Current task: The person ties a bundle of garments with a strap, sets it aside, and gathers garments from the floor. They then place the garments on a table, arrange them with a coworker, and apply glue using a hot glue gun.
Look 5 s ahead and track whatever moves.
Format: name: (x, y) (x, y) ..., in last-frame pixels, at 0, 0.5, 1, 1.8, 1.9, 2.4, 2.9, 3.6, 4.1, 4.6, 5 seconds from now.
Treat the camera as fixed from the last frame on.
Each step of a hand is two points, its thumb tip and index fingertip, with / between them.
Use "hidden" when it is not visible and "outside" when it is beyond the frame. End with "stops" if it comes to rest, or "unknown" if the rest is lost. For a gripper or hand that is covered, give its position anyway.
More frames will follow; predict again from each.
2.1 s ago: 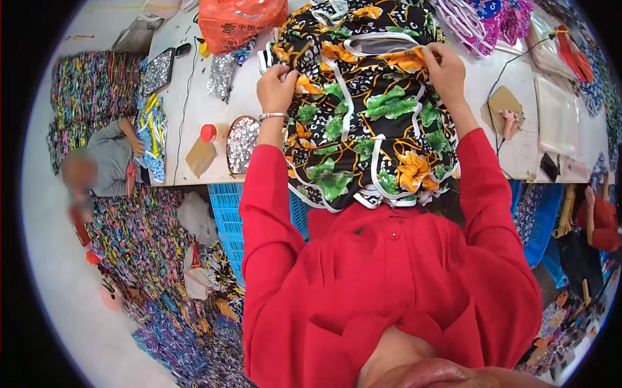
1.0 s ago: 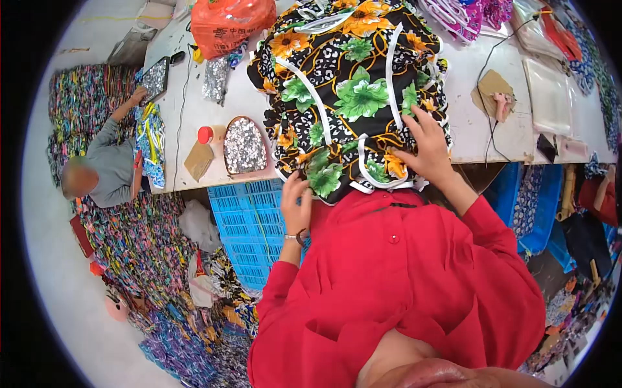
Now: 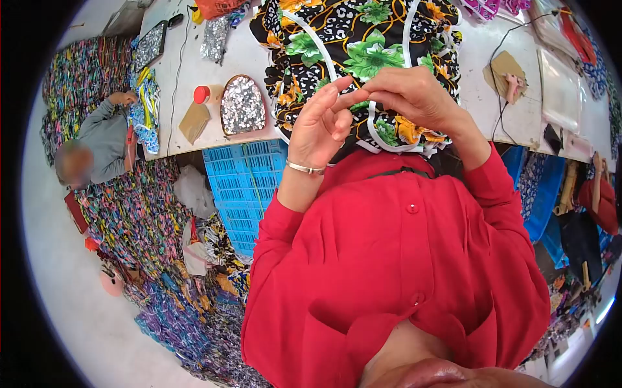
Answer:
black floral garment with white trim: (367, 58) (367, 58) (367, 58) (379, 51) (379, 49) (360, 40) (358, 46) (337, 39) (315, 49) stops
pink hot glue gun: (512, 87) (512, 87) (512, 87) (512, 87) (512, 87) (511, 74) (533, 57) (501, 48) (477, 43) outside (343, 41)
left hand: (327, 89)/(347, 80) (335, 91)/(355, 81) (343, 90)/(357, 74) (397, 102)/(401, 96) (395, 100)/(399, 96) (384, 95)/(388, 89) (386, 106)/(388, 100) (280, 65)/(278, 64) (236, 108)/(235, 107) (242, 105)/(235, 104) (230, 112)/(234, 112)
right hand: (375, 97)/(372, 90) (388, 88)/(386, 86) (389, 83)/(385, 85) (456, 68)/(451, 72) (479, 78)/(475, 83) (509, 75)/(506, 67) (521, 67)/(523, 58) (430, 30)/(433, 34) (463, 37)/(462, 37) (396, 17)/(398, 15) (341, 62)/(341, 50)

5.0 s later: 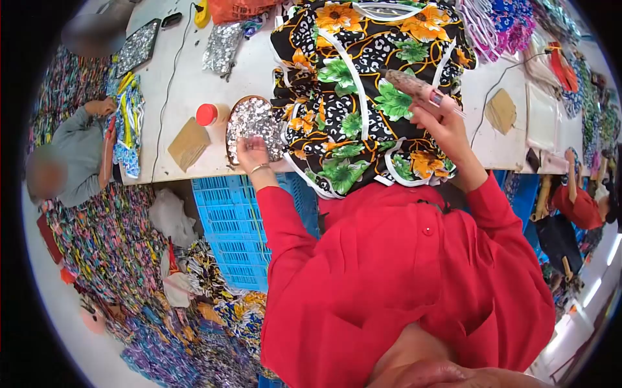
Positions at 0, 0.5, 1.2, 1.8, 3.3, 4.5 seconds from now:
pink hot glue gun: (420, 90) (393, 68) (385, 64) (388, 64) (418, 102) (414, 101)
left hand: (240, 138)/(244, 138) (279, 106)/(281, 102) (337, 55)/(334, 56) (339, 55)/(335, 58) (308, 92)/(315, 94) (349, 78)/(348, 77)
right hand: (417, 112)/(414, 98) (383, 81)/(385, 72) (375, 74)/(384, 72) (380, 76)/(384, 71) (409, 114)/(412, 109) (406, 112)/(415, 110)

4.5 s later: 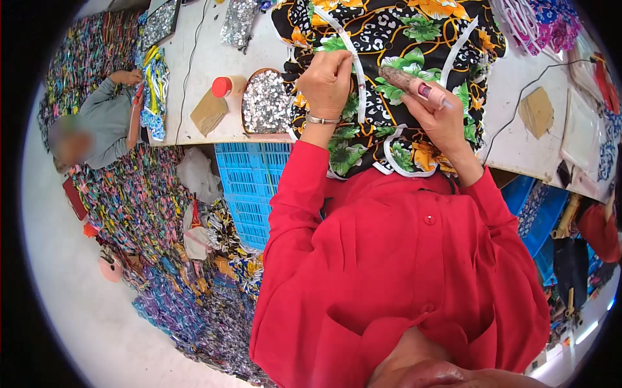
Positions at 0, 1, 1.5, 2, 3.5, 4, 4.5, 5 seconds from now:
pink hot glue gun: (415, 87) (498, 39) (493, 79) (487, 73) (497, 108) (492, 115) (477, 126) (474, 125)
left hand: (345, 58)/(343, 57) (332, 65)/(344, 65) (439, 52)/(438, 48) (461, 40)/(456, 37) (448, 39)/(443, 36) (446, 31)/(444, 31) (429, 91)/(431, 88) (437, 94)/(432, 91)
right hand: (406, 99)/(418, 98) (499, 19)/(484, 19) (482, 84)/(482, 81) (474, 79)/(477, 74) (488, 116)/(484, 116) (482, 123)/(481, 119) (466, 135)/(469, 129) (463, 132)/(466, 132)

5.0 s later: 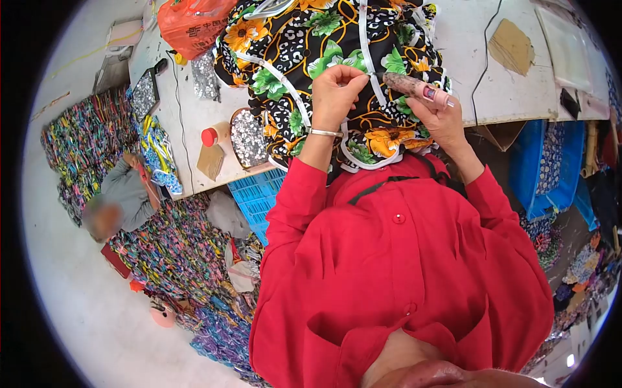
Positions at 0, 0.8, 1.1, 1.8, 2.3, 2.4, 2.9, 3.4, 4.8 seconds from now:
black floral garment with white trim: (332, 66) (332, 66) (332, 66) (332, 66) (332, 66) (332, 66) (332, 66) (329, 68) (279, 217)
pink hot glue gun: (420, 90) (412, 63) (408, 60) (413, 62) (420, 61) (421, 62) (427, 58) (428, 49) (350, 190)
left hand: (365, 77)/(361, 77) (286, 56)/(296, 49) (319, 65)/(330, 57) (334, 71)/(330, 66) (357, 46)/(355, 47) (358, 45)/(355, 46) (333, 38)/(332, 37) (216, 51)/(211, 49) (266, 248)/(271, 248)
right hand: (409, 103)/(415, 100) (404, 78)/(406, 66) (402, 74)/(404, 62) (405, 74)/(406, 66) (409, 72)/(409, 64) (410, 72)/(411, 63) (415, 69)/(416, 65) (423, 61)/(422, 59) (346, 196)/(345, 187)

